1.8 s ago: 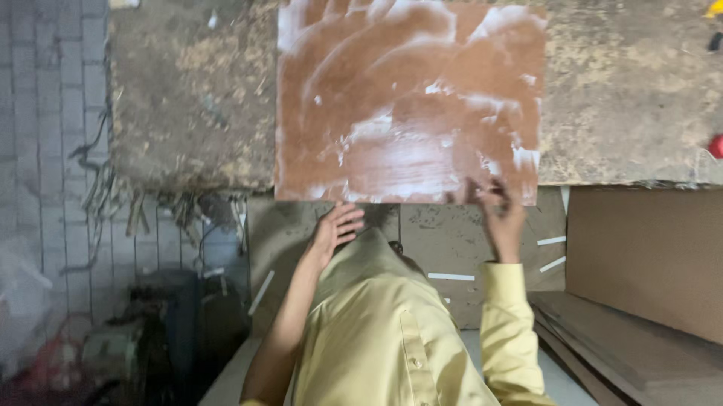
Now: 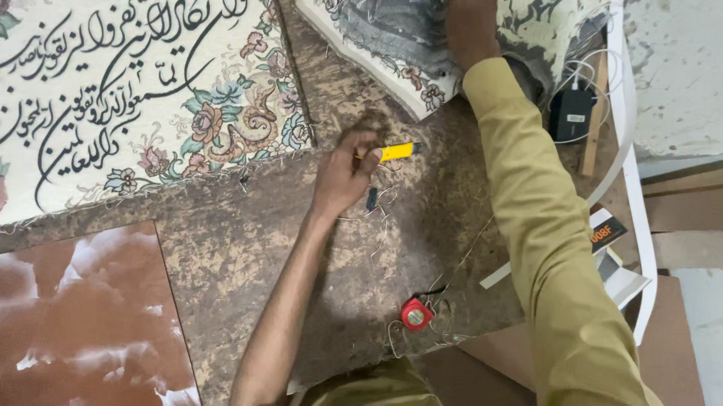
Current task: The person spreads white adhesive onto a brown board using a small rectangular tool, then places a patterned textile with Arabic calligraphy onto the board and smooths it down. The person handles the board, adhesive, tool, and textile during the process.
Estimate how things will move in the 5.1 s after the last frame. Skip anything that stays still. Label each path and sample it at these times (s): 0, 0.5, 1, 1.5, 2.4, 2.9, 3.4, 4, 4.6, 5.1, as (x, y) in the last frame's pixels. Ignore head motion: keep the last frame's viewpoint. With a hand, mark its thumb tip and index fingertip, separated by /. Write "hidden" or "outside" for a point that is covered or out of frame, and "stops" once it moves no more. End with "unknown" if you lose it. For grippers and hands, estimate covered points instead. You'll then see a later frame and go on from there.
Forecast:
floral textile with Arabic calligraphy: hidden outside outside (319, 259) outside outside outside outside outside outside
left hand: (377, 154)/(370, 133) (544, 22)/outside (435, 38)/(456, 7) (358, 264)/(316, 137) outside outside outside outside outside outside

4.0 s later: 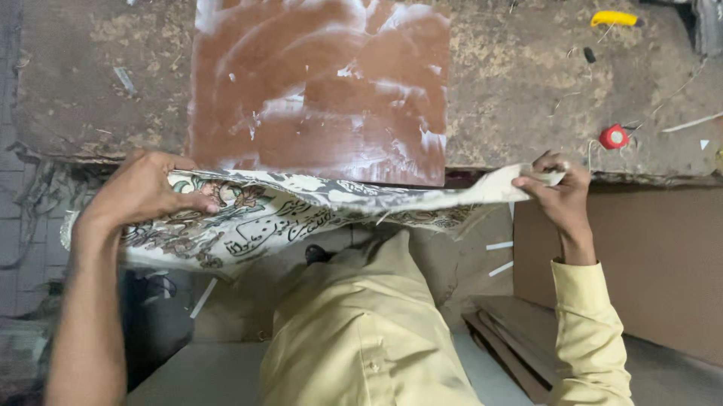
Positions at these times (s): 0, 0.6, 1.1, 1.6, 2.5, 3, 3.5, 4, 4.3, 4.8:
floral textile with Arabic calligraphy: (322, 214) (337, 170) (324, 158) (310, 153) (330, 123) (334, 120) stops
left hand: (213, 209)/(191, 173) (181, 125)/(178, 120) (164, 122)/(166, 113) (159, 120)/(155, 112) (228, 10)/outside (228, 18)/(230, 12) (225, 27)/(226, 18) (226, 22)/(227, 12) (225, 16)/(227, 11) (223, 27)/(224, 18)
right hand: (511, 181)/(531, 176) (499, 143)/(498, 134) (480, 134)/(479, 123) (462, 124)/(459, 112) (463, 47)/(465, 52) (437, 50)/(442, 43) (438, 49)/(444, 40) (442, 50)/(448, 42) (442, 46)/(450, 40) (436, 44)/(448, 33)

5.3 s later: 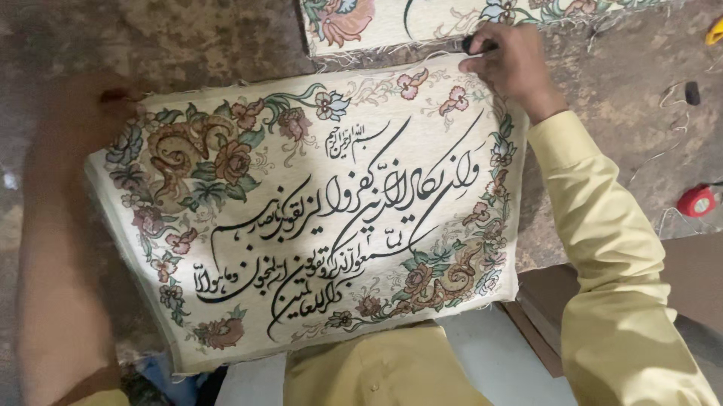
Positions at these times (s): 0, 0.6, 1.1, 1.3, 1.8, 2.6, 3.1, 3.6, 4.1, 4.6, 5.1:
right hand: (463, 66)/(477, 52) (460, 66)/(476, 48) (462, 64)/(477, 47) (463, 65)/(480, 48) (463, 64)/(479, 47) (461, 62)/(477, 46) (462, 65)/(480, 46) (456, 63)/(476, 46) (456, 60)/(470, 37) stops

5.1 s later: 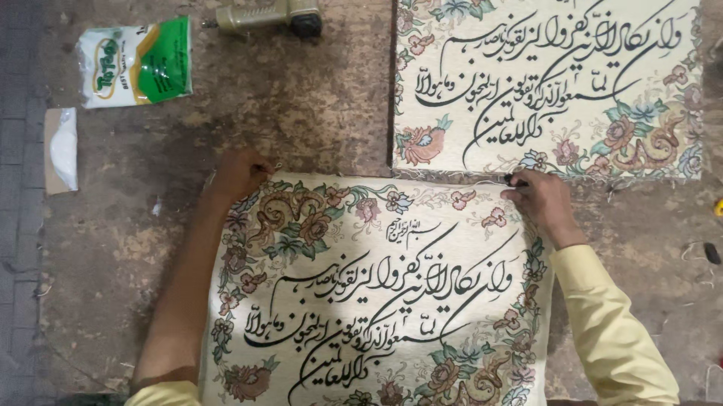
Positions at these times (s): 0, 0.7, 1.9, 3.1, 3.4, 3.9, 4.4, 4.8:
floral textile with Arabic calligraphy: (382, 295) (381, 297) (386, 296) (376, 297) (377, 299) (379, 304) (366, 294) (359, 292)
left hand: (269, 176)/(271, 169) (269, 175)/(272, 167) (273, 180)/(270, 166) (387, 186)/(378, 178) (386, 186)/(377, 175) (302, 246)/(298, 227) (232, 371)/(205, 374) (237, 370)/(224, 369)
right hand: (502, 194)/(514, 183) (502, 194)/(514, 183) (501, 194)/(513, 182) (397, 185)/(410, 182) (394, 188)/(411, 184) (374, 196)/(376, 185) (245, 217)/(208, 210) (254, 207)/(221, 206)

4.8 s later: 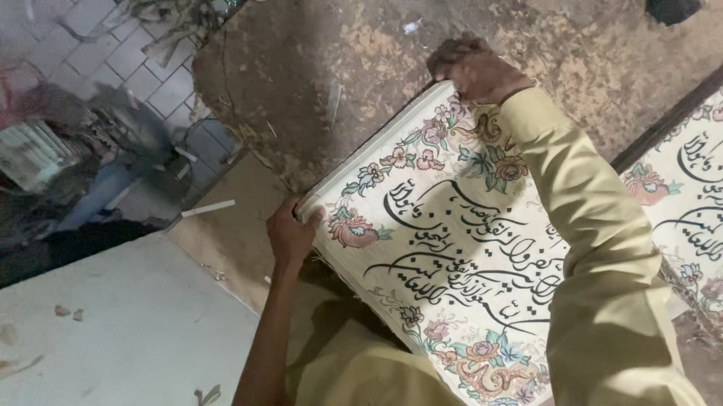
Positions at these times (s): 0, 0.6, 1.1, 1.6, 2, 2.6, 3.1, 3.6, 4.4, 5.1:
left hand: (320, 214)/(307, 204) (319, 213)/(307, 202) (316, 210)/(304, 200) (325, 210)/(312, 197) (320, 207)/(311, 190) (324, 210)/(313, 205) (324, 209)/(310, 206) (329, 202)/(310, 193) (329, 205)/(315, 186) (330, 204)/(312, 183)
right hand: (456, 104)/(432, 78) (466, 91)/(470, 83) (461, 90)/(452, 73) (463, 73)/(468, 81) (461, 77)/(451, 77) (453, 82)/(453, 73) (455, 87)/(446, 70) (455, 82)/(450, 63) (463, 88)/(459, 61) (463, 88)/(461, 60)

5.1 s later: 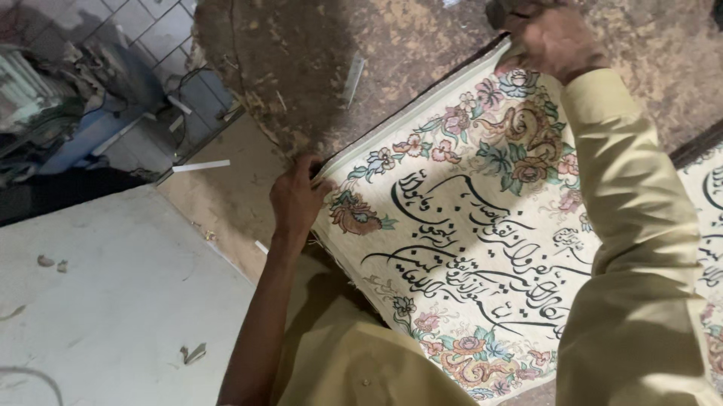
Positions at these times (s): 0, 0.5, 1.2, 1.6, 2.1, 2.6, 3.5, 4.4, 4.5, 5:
floral textile with Arabic calligraphy: (489, 240) (491, 238) (493, 241) (485, 248) (490, 258) (486, 263) (480, 255) (486, 269) (485, 268) (476, 264)
left hand: (334, 183)/(317, 159) (327, 192)/(296, 148) (325, 193)/(292, 150) (319, 190)/(282, 157) (326, 222)/(325, 218) (331, 224)/(334, 216) (323, 208)/(322, 203) (329, 216)/(324, 213) (325, 215)/(320, 212) (333, 222)/(327, 219)
right hand: (493, 73)/(496, 41) (500, 70)/(523, 26) (523, 59)/(545, 11) (554, 76)/(581, 65) (464, 388)/outside (463, 386)/(461, 386) (470, 403)/(462, 400) (466, 389)/(458, 395) (467, 389)/(458, 392) (467, 395)/(459, 398)

